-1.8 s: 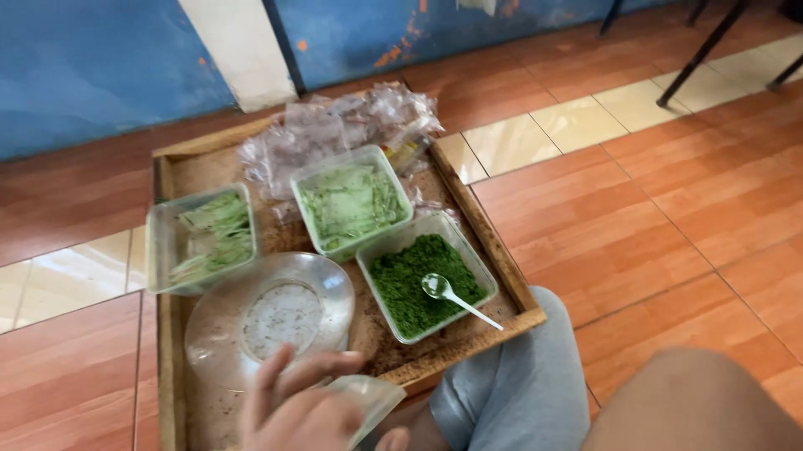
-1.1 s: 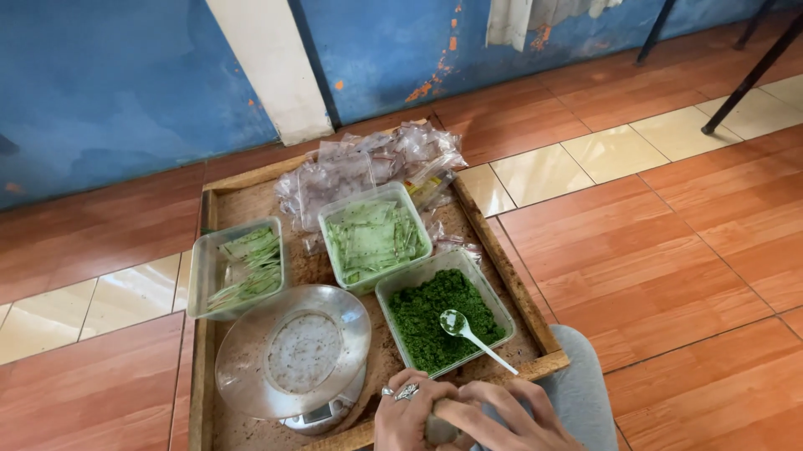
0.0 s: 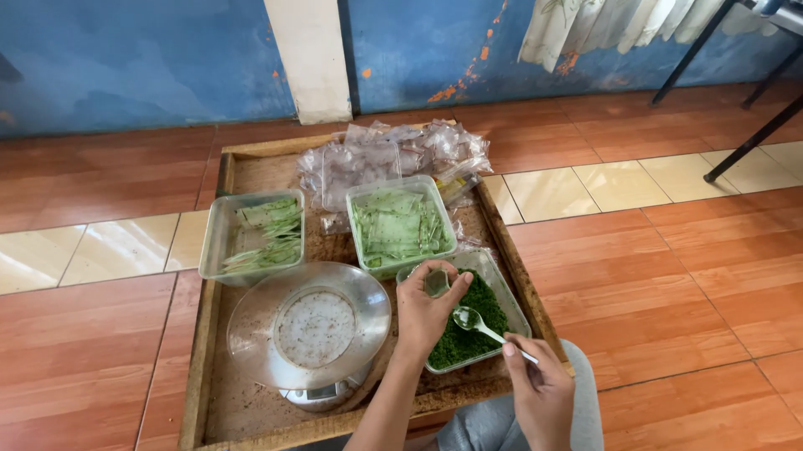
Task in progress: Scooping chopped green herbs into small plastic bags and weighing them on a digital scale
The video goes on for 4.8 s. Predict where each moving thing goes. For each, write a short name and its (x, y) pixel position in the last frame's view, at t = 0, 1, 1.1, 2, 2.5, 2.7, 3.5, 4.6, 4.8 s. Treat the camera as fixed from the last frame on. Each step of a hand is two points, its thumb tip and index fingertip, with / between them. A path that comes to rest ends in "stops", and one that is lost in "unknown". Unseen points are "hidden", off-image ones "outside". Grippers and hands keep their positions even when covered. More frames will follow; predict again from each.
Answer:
white plastic spoon: (493, 335) (492, 328) (492, 329) (527, 323) (552, 300) (522, 285) (476, 306) (503, 329) (503, 329)
small clear zip bag: (437, 284) (452, 295) stops
left hand: (467, 276)/(458, 278) (476, 293)/(468, 296) (476, 293)/(468, 296) (478, 296)/(473, 297) (482, 304)/(474, 293) (480, 310)/(469, 281) (482, 313)/(476, 297) (482, 303)/(471, 296) (483, 302)/(472, 295)
right hand: (510, 348)/(507, 336) (512, 328)/(504, 325) (513, 329)/(504, 326) (552, 322)/(548, 321) (590, 303)/(583, 300) (563, 283)/(548, 284) (495, 316)/(489, 313) (516, 323)/(509, 329) (515, 323)/(508, 328)

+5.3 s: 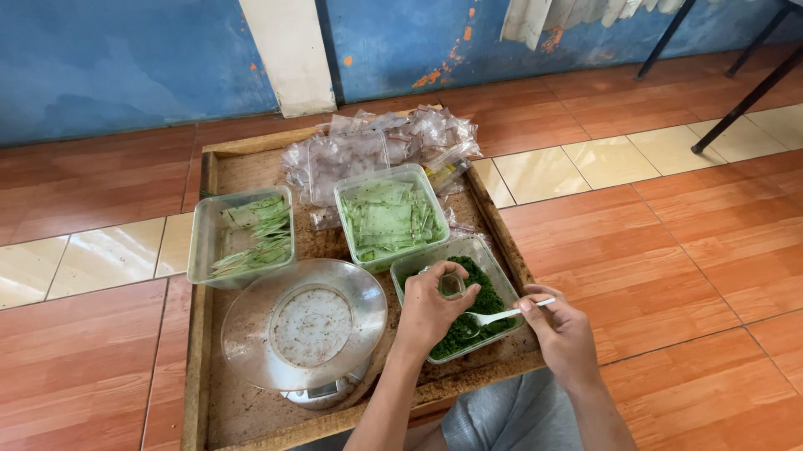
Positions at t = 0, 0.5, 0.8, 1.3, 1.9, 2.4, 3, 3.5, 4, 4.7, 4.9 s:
white plastic spoon: (506, 314) (504, 315) (528, 306) (549, 278) (512, 287) (474, 296) (512, 306) (498, 313) (502, 314) (543, 276) (523, 272)
left hand: (478, 287)/(466, 282) (476, 287)/(465, 281) (476, 287)/(466, 281) (477, 290)/(467, 281) (472, 303)/(475, 284) (476, 300)/(473, 285) (473, 287)/(464, 279) (471, 285)/(461, 278) (471, 284)/(460, 275) (472, 290)/(464, 278) (473, 292)/(466, 275)
right hand: (521, 305)/(513, 308) (521, 305)/(511, 308) (559, 293)/(553, 287) (587, 272)/(578, 271) (470, 313)/(464, 314) (479, 302)/(477, 301) (529, 290)/(525, 294) (511, 293)/(512, 300) (515, 297)/(511, 305) (579, 265)/(569, 268) (554, 265)/(541, 269)

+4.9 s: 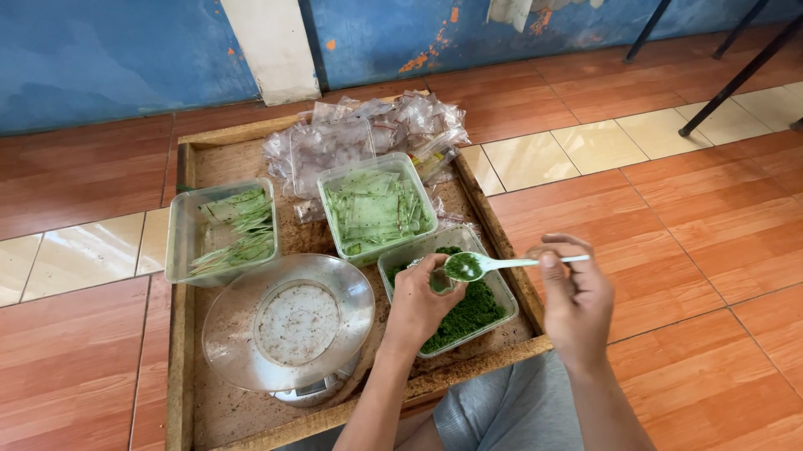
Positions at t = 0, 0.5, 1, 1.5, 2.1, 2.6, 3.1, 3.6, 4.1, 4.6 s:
white plastic spoon: (513, 263) (454, 294) (451, 290) (531, 266) (490, 284) (493, 309) (506, 301) (484, 303) (483, 307) (532, 278)
small clear zip bag: (440, 282) (445, 282) (443, 283) (441, 280) (426, 272) stops
left hand: (463, 283)/(456, 266) (464, 291)/(459, 267) (464, 289)/(459, 263) (465, 280)/(454, 257) (451, 267)/(434, 250) (453, 267)/(439, 250) stops
right hand: (545, 255)/(531, 259) (463, 304)/(458, 304) (454, 301)/(452, 300) (551, 267)/(540, 265) (509, 273)/(500, 280) (509, 294)/(502, 298) (532, 285)/(525, 288) (502, 290)/(495, 293) (503, 293)/(494, 302) (566, 267)/(556, 265)

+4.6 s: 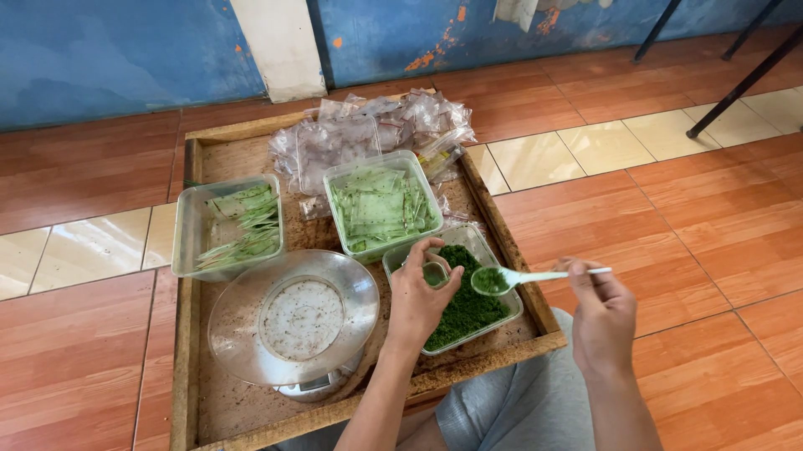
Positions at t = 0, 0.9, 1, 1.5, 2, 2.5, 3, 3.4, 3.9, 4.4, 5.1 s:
white plastic spoon: (537, 277) (451, 295) (454, 289) (514, 290) (470, 324) (470, 324) (470, 324) (470, 324) (470, 324) (507, 290) (486, 292)
small clear zip bag: (434, 273) (445, 273) (446, 273) (449, 279) (434, 257) (480, 270) (485, 272) (482, 271) (435, 273) (424, 265) (427, 268)
left hand: (460, 270)/(443, 244) (461, 289)/(447, 234) (464, 287)/(448, 235) (470, 290)/(448, 232) (469, 247)/(422, 210) (515, 266)/(445, 202) (499, 311)/(459, 249) (497, 304)/(479, 261) (467, 269)/(457, 264) (451, 260)/(444, 260) (452, 262)/(441, 258)
right hand: (572, 267)/(562, 264) (449, 298)/(453, 304) (453, 295)/(453, 299) (533, 301)/(521, 294) (475, 366)/(464, 323) (500, 311)/(497, 291) (509, 305)/(507, 296) (501, 306)/(502, 285) (496, 344)/(483, 319) (518, 294)/(516, 292) (509, 276)/(509, 277)

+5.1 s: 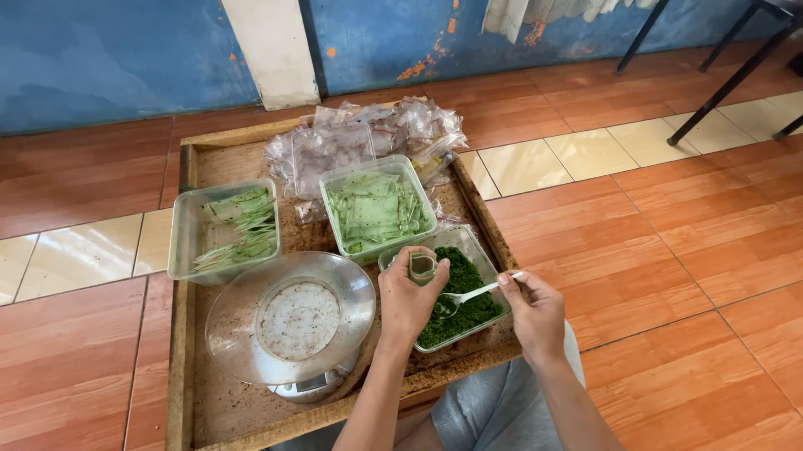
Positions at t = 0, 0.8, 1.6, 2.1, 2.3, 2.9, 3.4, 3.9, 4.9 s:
white plastic spoon: (478, 292) (512, 249) (437, 293) (453, 285) (499, 278) (458, 316) stops
small clear zip bag: (422, 268) (435, 274) (432, 280) (437, 283) (435, 281) (437, 307) (458, 313) (438, 334) (305, 363)
left hand: (445, 262)/(435, 259) (455, 275)/(444, 270) (453, 285)/(449, 273) (460, 282)/(450, 274) (461, 286)/(449, 266) (430, 277)/(431, 229) (475, 328)/(477, 258) (426, 355)/(424, 328) (295, 390)/(280, 348)
right hand: (501, 276)/(500, 277) (556, 237)/(552, 239) (433, 292)/(430, 294) (458, 282)/(457, 284) (525, 283)/(525, 284) (462, 383)/(482, 326) (465, 351)/(469, 329) (447, 347)/(447, 316) (457, 353)/(455, 331)

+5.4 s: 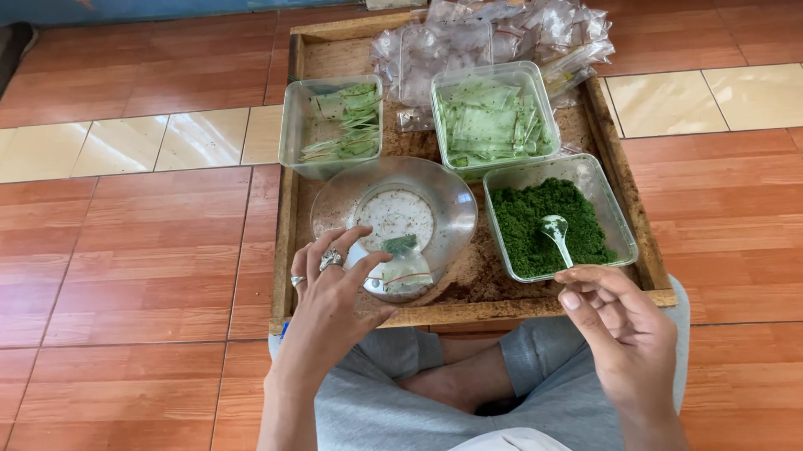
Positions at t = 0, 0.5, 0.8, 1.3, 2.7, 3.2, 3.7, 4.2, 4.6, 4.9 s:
small clear zip bag: (403, 267) (403, 267) (402, 257) (362, 187) (324, 149) hidden hidden hidden hidden hidden
small clear zip bag: hidden hidden hidden hidden hidden (490, 127) (490, 122) (527, 105) (576, 223) (590, 253)
left hand: (392, 315)/(389, 262) (400, 297)/(395, 272) (391, 277)/(391, 272) (341, 178)/(342, 171) (300, 150)/(312, 129) (448, 231)/(456, 203) (539, 224)/(563, 204) (564, 224)/(573, 174) (579, 249)/(567, 172) (581, 269)/(587, 211)
right hand: (566, 300)/(570, 277) (577, 301)/(581, 281) (578, 299)/(582, 279) (616, 290)/(626, 274) (635, 283)/(641, 271) (534, 167)/(538, 150) (507, 142)/(505, 100) (541, 114)/(551, 53) (564, 208)/(582, 123) (585, 233)/(611, 156)

